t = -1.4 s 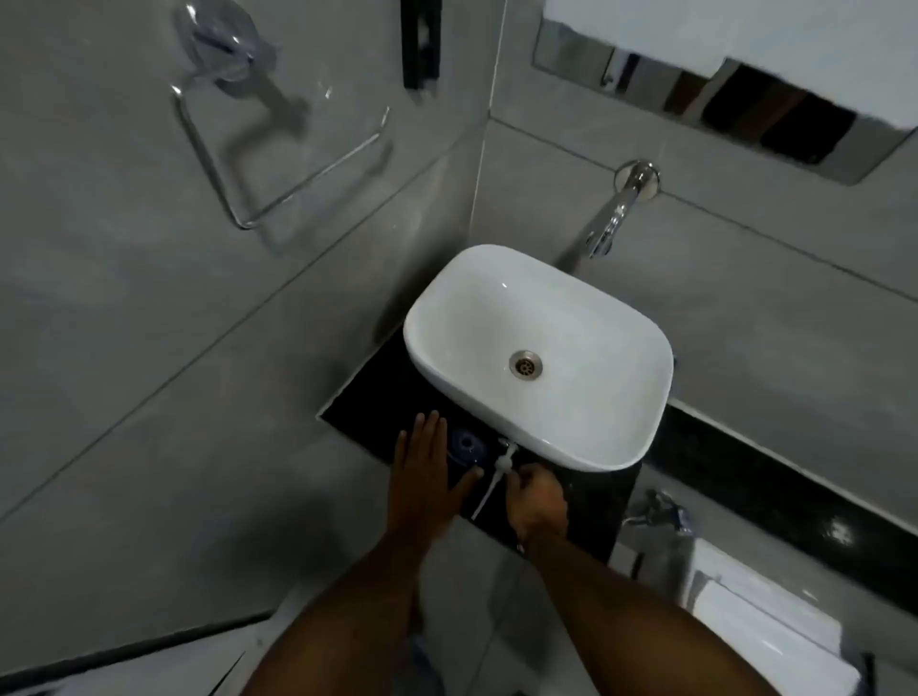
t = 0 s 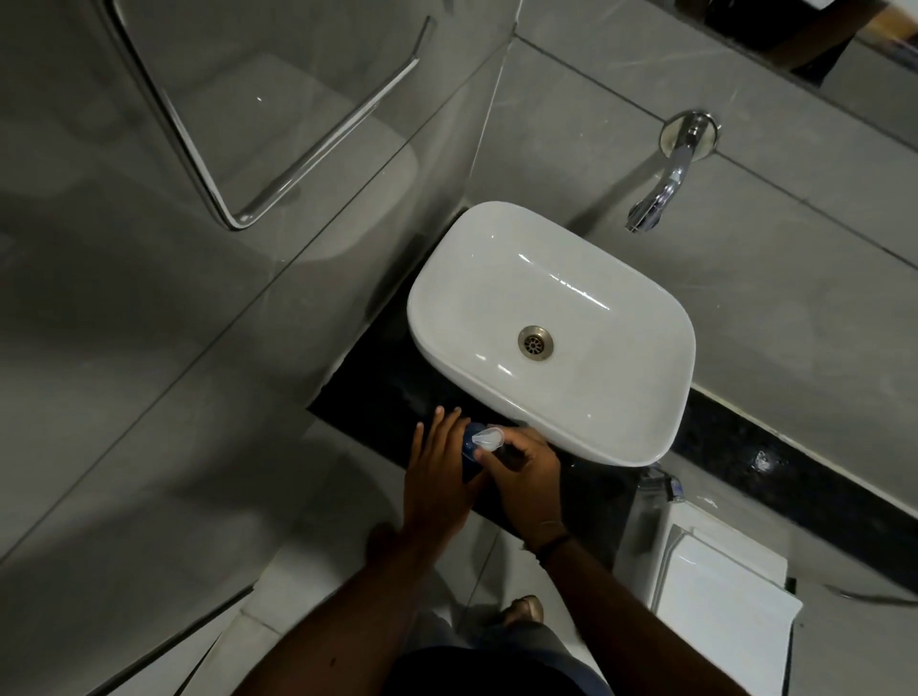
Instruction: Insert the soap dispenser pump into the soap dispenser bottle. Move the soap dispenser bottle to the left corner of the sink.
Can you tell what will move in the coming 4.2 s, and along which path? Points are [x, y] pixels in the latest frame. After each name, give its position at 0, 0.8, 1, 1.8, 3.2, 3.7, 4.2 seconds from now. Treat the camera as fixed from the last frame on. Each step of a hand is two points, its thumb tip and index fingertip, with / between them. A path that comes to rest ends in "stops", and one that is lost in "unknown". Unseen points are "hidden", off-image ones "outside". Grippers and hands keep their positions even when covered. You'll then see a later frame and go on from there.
white soap dispenser pump: [489, 438] [494, 444] [493, 444] [494, 445] [489, 440] [386, 371] [362, 369]
blue soap dispenser bottle: [476, 443] [477, 444] [476, 445] [478, 448] [477, 450] [379, 383] [359, 381]
left hand: [493, 459]/[465, 420] [487, 458]/[463, 423] [485, 458]/[464, 422] [499, 462]/[465, 419] [499, 460]/[468, 417] [398, 394]/[363, 355] [381, 389]/[345, 358]
right hand: [481, 451]/[486, 435] [467, 475]/[500, 423] [479, 470]/[513, 464] [489, 477]/[486, 405] [503, 453]/[485, 450] [406, 380]/[396, 377] [385, 386]/[375, 387]

